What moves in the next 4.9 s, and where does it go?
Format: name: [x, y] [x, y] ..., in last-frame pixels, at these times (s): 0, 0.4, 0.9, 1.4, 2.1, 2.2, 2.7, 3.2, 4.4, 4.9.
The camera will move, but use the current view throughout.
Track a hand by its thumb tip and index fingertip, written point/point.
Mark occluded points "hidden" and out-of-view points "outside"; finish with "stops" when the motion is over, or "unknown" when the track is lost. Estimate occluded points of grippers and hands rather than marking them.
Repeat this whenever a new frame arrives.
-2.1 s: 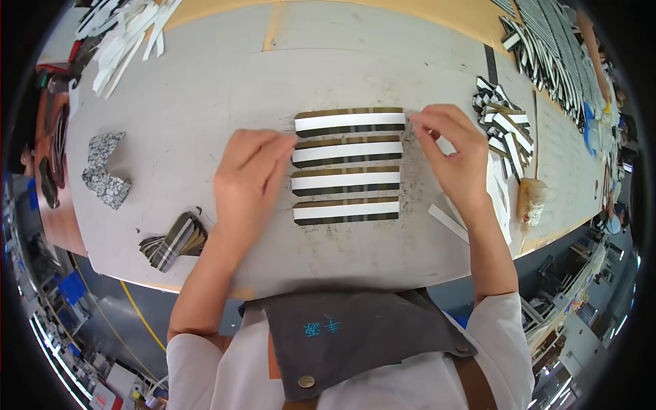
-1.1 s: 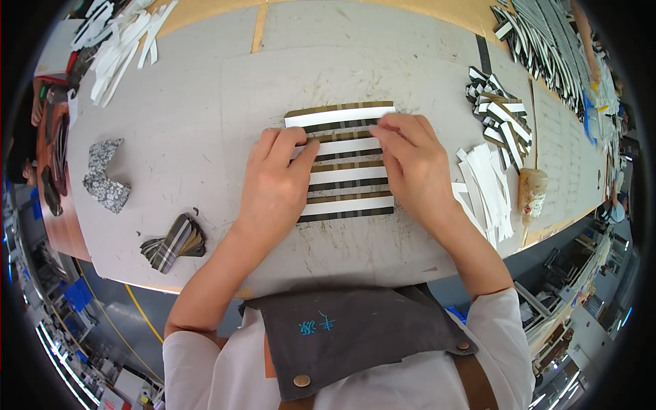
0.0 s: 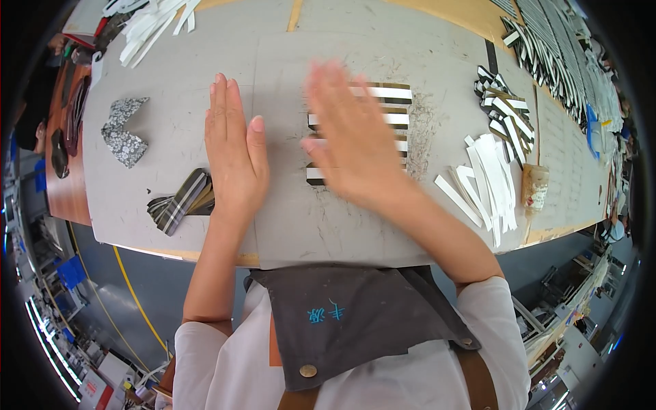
plaid strip with white band: [377, 93] [377, 93] [377, 93] [377, 93] [377, 93] [377, 93] [377, 93] [365, 84] hidden hidden
plaid strip with white band: [394, 120] [394, 120] [394, 120] [394, 120] [394, 120] [394, 120] [339, 98] hidden hidden hidden
plaid strip with white band: [401, 147] [401, 147] [401, 147] [401, 147] [319, 145] hidden hidden hidden hidden hidden
plaid strip with white band: [317, 175] [317, 175] [317, 175] [317, 175] [346, 149] [345, 146] [344, 109] [356, 102] hidden hidden
left hand: [260, 120]/[233, 82] [295, 131]/[275, 85] [259, 101]/[247, 73] [296, 169]/[298, 151] [307, 126]/[301, 126] [315, 137]/[308, 135] [321, 90]/[312, 91] [324, 72]/[325, 90] [199, 214]/[184, 185] [192, 222]/[183, 193]
right hand: [312, 137]/[319, 85] [355, 92]/[372, 43] [320, 109]/[334, 58] [320, 135]/[315, 91] [357, 163]/[344, 133] [352, 159]/[343, 132] [346, 124]/[349, 95] [358, 111]/[358, 77] [310, 166]/[310, 163] [222, 208]/[199, 183]

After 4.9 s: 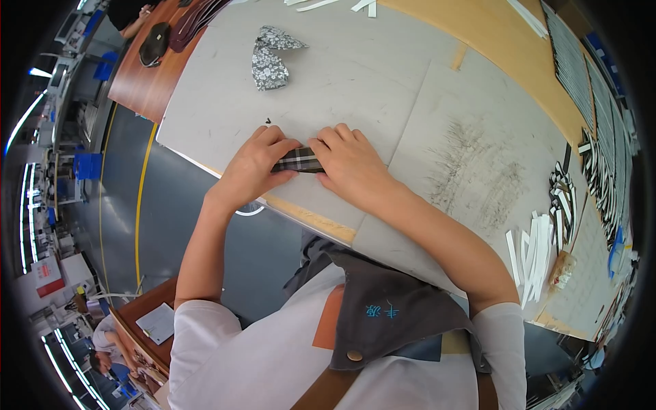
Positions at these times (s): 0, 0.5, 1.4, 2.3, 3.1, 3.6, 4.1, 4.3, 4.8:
stack of plaid fabric strips: [297, 160] [353, 191] [451, 242] [460, 249] [452, 253] [456, 242] [455, 248] [462, 248] [480, 245]
plaid fabric strip: hidden hidden hidden hidden hidden hidden hidden [443, 239] [485, 164]
left hand: [286, 176]/[297, 144] [325, 204]/[340, 174] [403, 243]/[407, 226] [400, 235]/[405, 217] [457, 224]/[469, 219] [417, 206]/[434, 190] [409, 233]/[408, 223] [416, 229]/[415, 224] [452, 141]/[457, 140]
right hand: [323, 178]/[316, 145] [361, 209]/[359, 182] unknown

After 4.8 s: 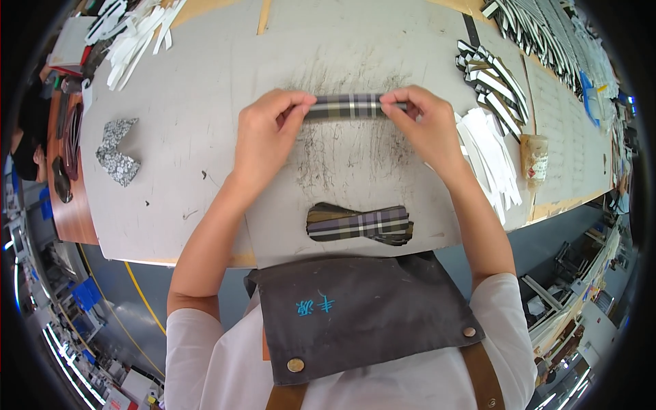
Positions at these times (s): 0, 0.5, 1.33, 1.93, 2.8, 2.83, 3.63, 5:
plaid fabric strip: [351, 106] [342, 75] stops
plaid fabric strip: hidden hidden [349, 185] [344, 94] stops
plaid fabric strip: hidden hidden hidden hidden [344, 220] [344, 220] [347, 162] [345, 123]
left hand: [302, 105]/[308, 100] [282, 101]/[300, 82] [318, 190]/[319, 182] [311, 110]/[325, 96] [321, 226]/[317, 217] [321, 224]/[317, 215] [307, 157]/[303, 153] [312, 113]/[315, 73]
right hand: [386, 108]/[386, 100] [396, 104]/[380, 83] [374, 189]/[370, 172] [369, 111]/[365, 103] [365, 227]/[362, 214] [367, 224]/[364, 211] [385, 158]/[388, 152] [335, 101]/[340, 59]

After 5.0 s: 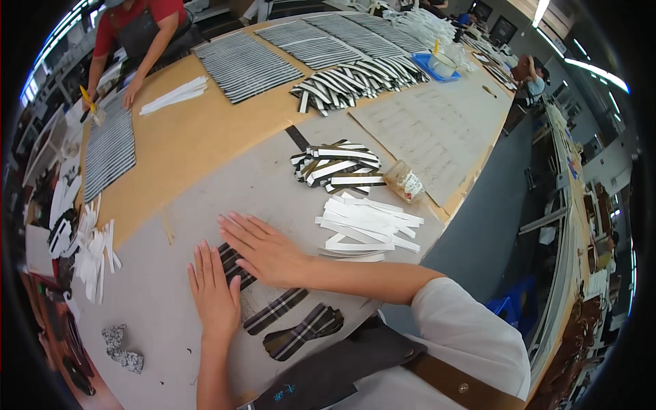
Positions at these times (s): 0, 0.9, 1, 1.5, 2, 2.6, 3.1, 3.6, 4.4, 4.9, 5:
plaid fabric strip: [242, 280] [242, 280] [242, 280] [242, 280] [249, 276] [252, 278] [255, 280] [265, 273] stops
plaid fabric strip: [276, 311] [276, 311] [276, 311] [276, 311] [276, 311] [276, 311] [276, 311] [276, 311] [276, 311] [264, 298] [260, 293]
left hand: [231, 278]/[216, 250] [192, 272]/[184, 260] [192, 272]/[185, 260] [205, 282]/[199, 271] [236, 292]/[230, 286] [231, 292]/[224, 289] [227, 289]/[223, 293] [240, 313]/[242, 294] [251, 323]/[241, 316] [245, 304]/[242, 305] [243, 301]/[239, 302]
right hand: [239, 262]/[224, 232] [254, 227]/[247, 207] [255, 227]/[248, 208] [263, 236]/[253, 229] [274, 269]/[265, 267] [273, 273]/[264, 269] [272, 276]/[262, 273] [299, 271]/[281, 263] [299, 287]/[280, 274] [295, 282]/[290, 275] [290, 274]/[286, 269]

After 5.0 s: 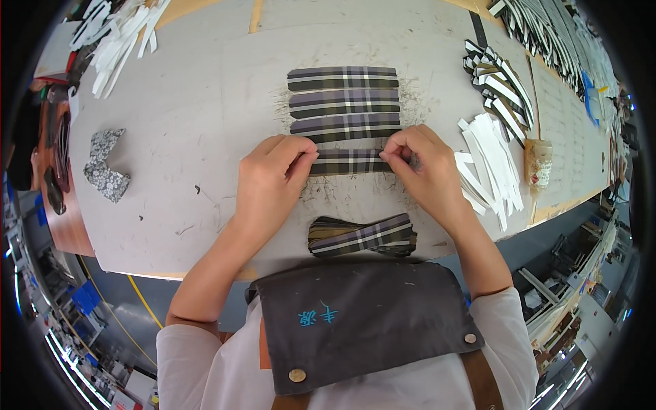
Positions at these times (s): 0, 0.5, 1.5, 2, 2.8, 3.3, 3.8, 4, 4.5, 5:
glue squeeze bottle: [538, 164] [538, 164] [544, 122] [375, 114] [356, 125] [359, 125] [439, 134] [380, 127] [452, 138] [412, 134]
left hand: [311, 155]/[306, 154] [295, 190]/[315, 169] [343, 209]/[348, 180] [370, 212]/[358, 172] [374, 208]/[357, 178] [372, 209]/[356, 178] [361, 210]/[351, 171] [366, 212]/[352, 174] [362, 210]/[350, 172] [368, 216]/[357, 176]
right hand: [388, 157]/[392, 150] [397, 191]/[382, 171] [590, 139]/[562, 92] [351, 145]/[406, 76] [329, 155]/[397, 76] [327, 156]/[399, 81] [398, 150]/[466, 97] [335, 159]/[408, 84] [413, 151]/[479, 104] [367, 160]/[438, 96]

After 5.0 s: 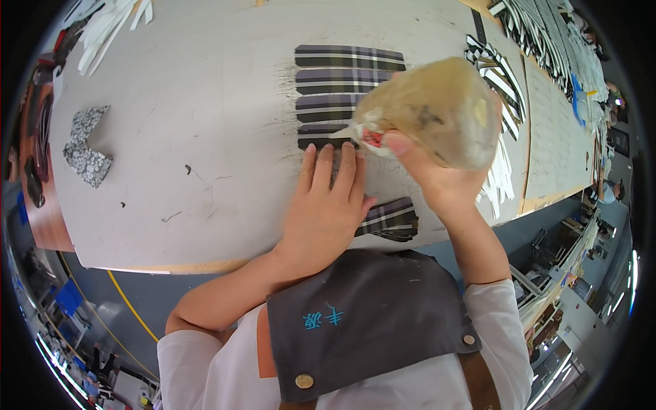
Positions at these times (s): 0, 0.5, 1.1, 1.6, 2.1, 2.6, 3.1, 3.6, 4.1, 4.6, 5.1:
glue squeeze bottle: [430, 113] [452, 120] [471, 80] [393, 56] [484, 88] [383, 67] [479, 92] [439, 39] [411, 31] [485, 64] [391, 33]
left hand: [366, 201]/[355, 159] [364, 207]/[359, 162] [282, 148]/[292, 121] [283, 147]/[297, 122] [269, 140]/[290, 121] [278, 148]/[295, 126] [270, 142]/[291, 124] [271, 112]/[293, 93] [278, 115]/[294, 94] [266, 114]/[289, 94] [275, 120]/[293, 98]
right hand: [378, 139]/[447, 81] [406, 139]/[470, 92] [463, 79]/[479, 51] [342, 87]/[410, 27] [448, 92]/[498, 67] [333, 102]/[403, 30] [443, 99]/[493, 70] [425, 41]/[449, 11] [375, 46]/[420, 6] [450, 64]/[492, 43] [338, 62]/[406, 6]

